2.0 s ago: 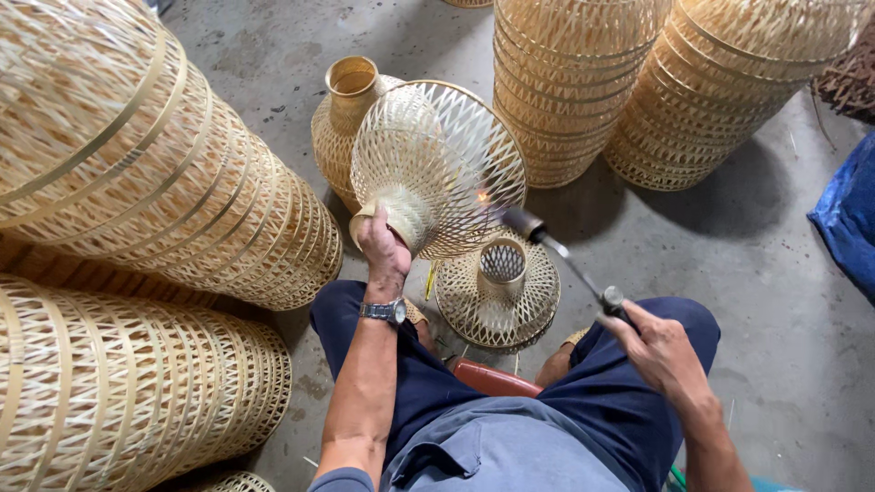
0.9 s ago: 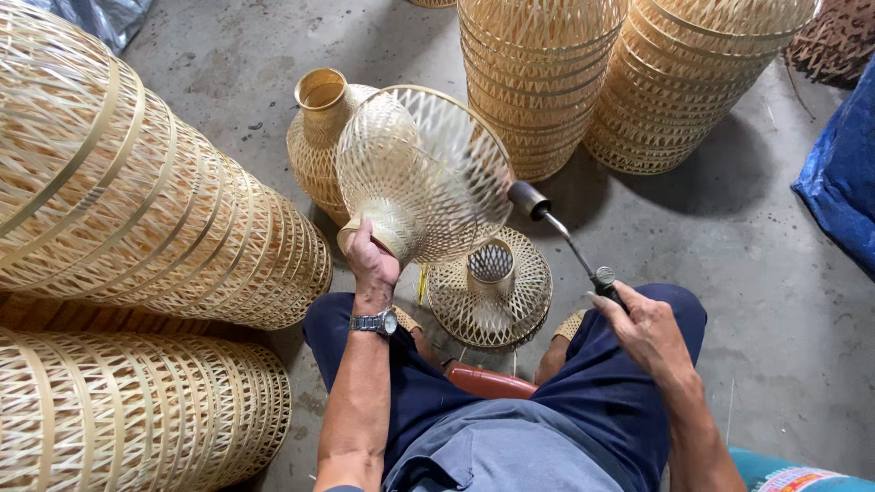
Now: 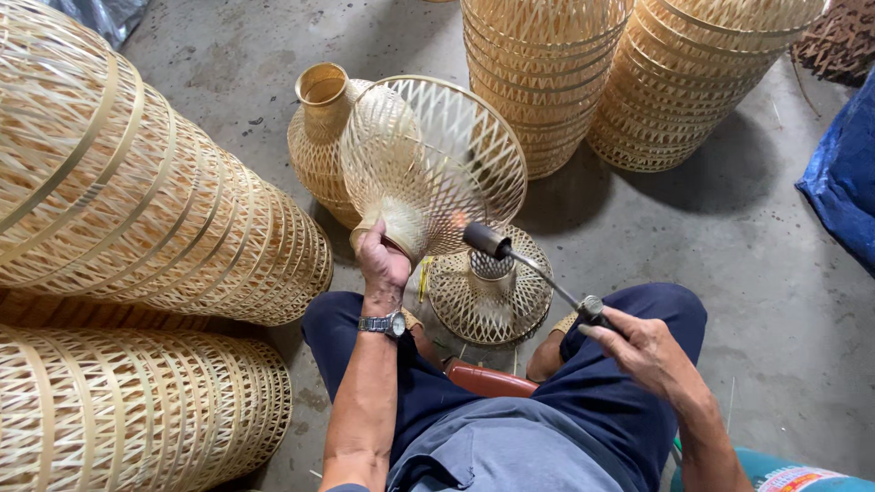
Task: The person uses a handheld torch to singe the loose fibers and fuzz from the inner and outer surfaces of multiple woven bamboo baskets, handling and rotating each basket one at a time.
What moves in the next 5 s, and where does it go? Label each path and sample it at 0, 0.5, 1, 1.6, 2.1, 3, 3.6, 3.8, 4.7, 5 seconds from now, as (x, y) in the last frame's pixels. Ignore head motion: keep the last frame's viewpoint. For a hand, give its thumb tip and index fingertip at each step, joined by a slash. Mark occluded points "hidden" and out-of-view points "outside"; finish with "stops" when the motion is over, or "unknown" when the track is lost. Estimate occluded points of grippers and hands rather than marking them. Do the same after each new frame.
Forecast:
flared woven bamboo basket: (431, 168) (437, 166) (444, 161) (439, 164) (435, 155) (436, 148) (423, 143) (413, 139) (402, 146) (412, 156)
handheld gas torch: (545, 276) (584, 244) (555, 278) (598, 247) (568, 272) (702, 206) (567, 258) (548, 255) (545, 251) (556, 251)
left hand: (376, 216)/(380, 199) (389, 220)/(392, 203) (388, 215)/(395, 199) (383, 210)/(387, 195) (383, 210)/(378, 194) (358, 183)/(367, 166) (368, 188)/(374, 169) (345, 191)/(365, 170) (357, 200)/(360, 183) (363, 203)/(364, 186)
right hand: (597, 325)/(593, 305) (612, 316)/(611, 295) (600, 333)/(595, 310) (624, 324)/(622, 307) (611, 327)/(604, 311) (702, 291)/(697, 319) (626, 327)/(620, 316) (593, 320)/(591, 299) (592, 307)/(589, 288) (594, 304)/(592, 290)

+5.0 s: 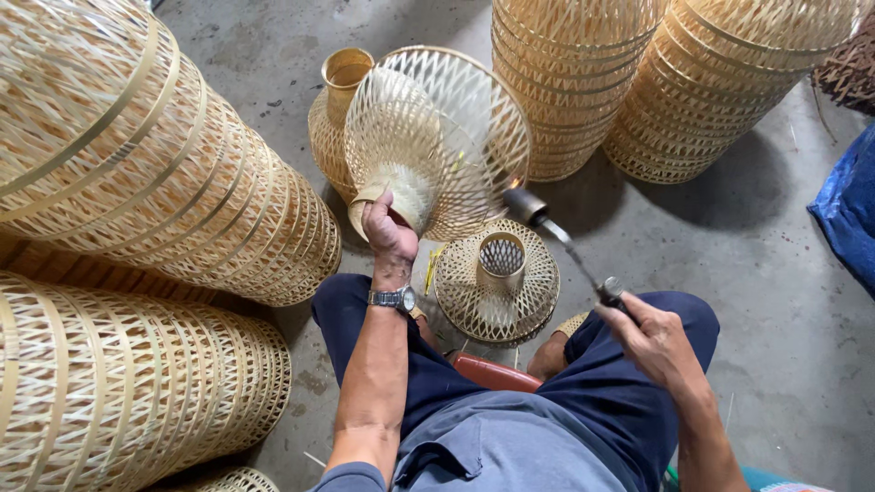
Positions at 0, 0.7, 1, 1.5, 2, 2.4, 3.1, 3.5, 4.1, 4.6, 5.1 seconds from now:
flared woven bamboo basket: (433, 145) (432, 148) (432, 151) (426, 156) (428, 161) (428, 161) (431, 155) (426, 141) (425, 125) (433, 127) (437, 131)
handheld gas torch: (571, 251) (555, 249) (554, 249) (548, 257) (570, 238) (570, 235) (585, 228) (589, 241) (603, 222) (575, 210) (579, 184)
left hand: (381, 188)/(383, 171) (370, 192)/(386, 176) (382, 196)/(391, 180) (379, 198)/(389, 187) (390, 201)/(397, 190) (394, 205)/(397, 192) (421, 212)/(423, 206) (417, 210)/(415, 196) (421, 217)/(419, 219) (427, 227)/(435, 215) (432, 238)/(433, 224)
right hand: (606, 307)/(605, 292) (603, 311)/(599, 293) (594, 312)/(590, 293) (594, 312)/(590, 296) (597, 304)/(596, 290) (599, 304)/(596, 288) (610, 300)/(607, 293) (617, 307)/(613, 290) (638, 293)/(637, 314) (625, 286)/(625, 295) (650, 241)/(641, 236)

